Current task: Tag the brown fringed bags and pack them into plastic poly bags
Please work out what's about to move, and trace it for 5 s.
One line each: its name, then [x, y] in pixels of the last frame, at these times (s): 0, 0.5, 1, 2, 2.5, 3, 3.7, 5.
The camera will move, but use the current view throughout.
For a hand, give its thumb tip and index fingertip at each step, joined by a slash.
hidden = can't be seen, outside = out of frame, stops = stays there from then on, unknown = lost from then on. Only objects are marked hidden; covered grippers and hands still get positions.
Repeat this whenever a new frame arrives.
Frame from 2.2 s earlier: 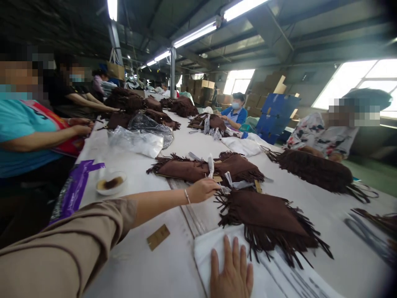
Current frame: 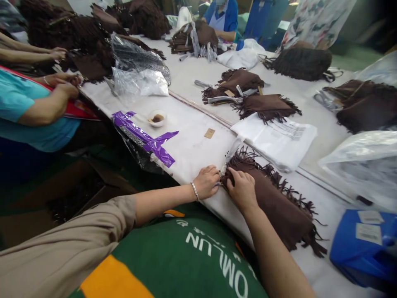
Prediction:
brown fringed bag: [273, 201] [269, 203] [273, 209] [271, 208] [270, 207] [269, 203] [272, 208] [273, 211]
brown paper hang tag: [214, 177] [213, 180] [213, 181] hidden hidden [201, 176] stops
left hand: [220, 188]/[221, 182] [209, 182]/[219, 178] [211, 182]/[208, 180] [224, 187]/[221, 191] [208, 171]/[208, 171] [234, 147]/[232, 142] [213, 210]/[218, 209] [220, 184]/[214, 192]
right hand: [230, 179]/[231, 168] [230, 202]/[235, 187] [216, 195]/[228, 177] [211, 217]/[200, 208] [225, 197]/[216, 187] [228, 199]/[218, 190] [229, 200]/[223, 189] [235, 197]/[232, 186]

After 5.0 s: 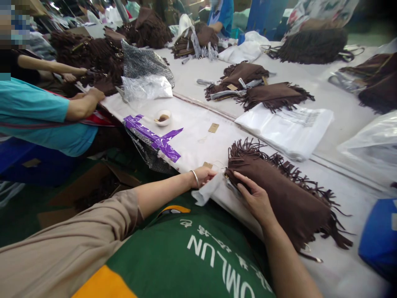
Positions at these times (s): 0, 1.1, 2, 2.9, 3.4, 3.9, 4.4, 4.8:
brown fringed bag: [282, 197] [281, 195] [272, 195] [276, 199] stops
brown paper hang tag: [207, 166] [206, 167] [210, 155] [251, 192] [250, 196] stops
left hand: [224, 174]/[219, 182] [208, 174]/[207, 163] [236, 170]/[235, 167] [247, 197]/[263, 178] [236, 165]/[235, 163] [255, 160]/[254, 158] [256, 146]/[254, 144] [228, 142]/[226, 152]
right hand: [240, 185]/[236, 175] [235, 194]/[236, 174] [242, 204]/[232, 185] [242, 214]/[234, 201] [245, 216]/[239, 201] stops

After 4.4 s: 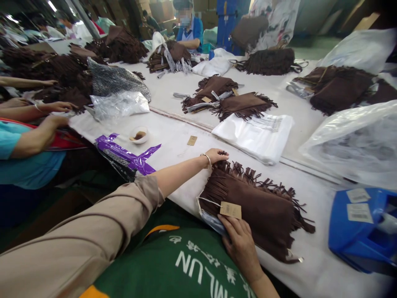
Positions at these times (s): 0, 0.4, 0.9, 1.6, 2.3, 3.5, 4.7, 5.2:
brown fringed bag: [253, 209] [255, 209] [253, 208] [253, 211] [250, 206] [248, 198] [242, 198] [240, 199]
left hand: [231, 158]/[229, 155] [205, 157]/[205, 166] [233, 164]/[235, 165] [230, 203]/[240, 196] [268, 244]/[284, 240] [254, 224]/[273, 227] [247, 180]/[251, 182] [237, 215]/[241, 221]
right hand: [226, 232]/[220, 216] [227, 232]/[220, 216] [226, 233]/[220, 216] [228, 235]/[221, 219] [334, 289]/[303, 266] [249, 210]/[261, 192] [263, 176]/[254, 178] [239, 224]/[234, 201]

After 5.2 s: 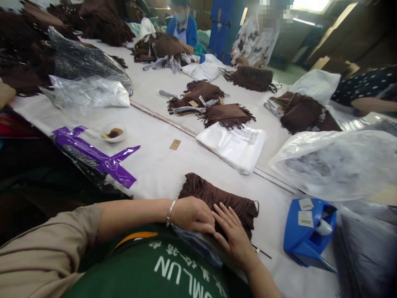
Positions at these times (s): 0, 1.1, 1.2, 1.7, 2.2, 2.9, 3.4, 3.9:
brown fringed bag: [217, 211] [212, 213] [213, 213] [212, 209] [212, 205] stops
left hand: [213, 229]/[216, 234] [208, 222]/[216, 217] [204, 220]/[210, 218] [121, 128]/[116, 133] [180, 131]/[181, 132] [219, 148]/[218, 150] [235, 158]/[227, 154] [230, 158]/[225, 157]
right hand: [215, 234]/[212, 212] [230, 215]/[232, 199] [224, 220]/[228, 204] unknown

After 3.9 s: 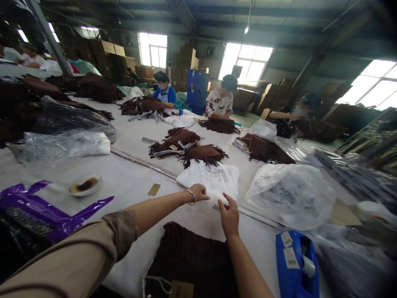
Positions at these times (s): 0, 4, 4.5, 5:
clear printed poly bag: [210, 184] [172, 171] [218, 192] [223, 201]
left hand: [210, 200]/[205, 199] [151, 132]/[151, 136] [208, 209]/[200, 188] [182, 207]/[185, 205]
right hand: [221, 201]/[223, 194] [229, 182]/[227, 182] [235, 212]/[229, 200] [260, 249]/[271, 233]

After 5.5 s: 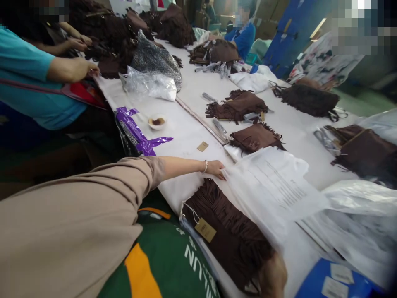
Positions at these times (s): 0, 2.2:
clear printed poly bag: [273, 190] [252, 239]
left hand: [228, 179]/[229, 177] [192, 194]/[208, 184]
right hand: [261, 251]/[260, 244] outside

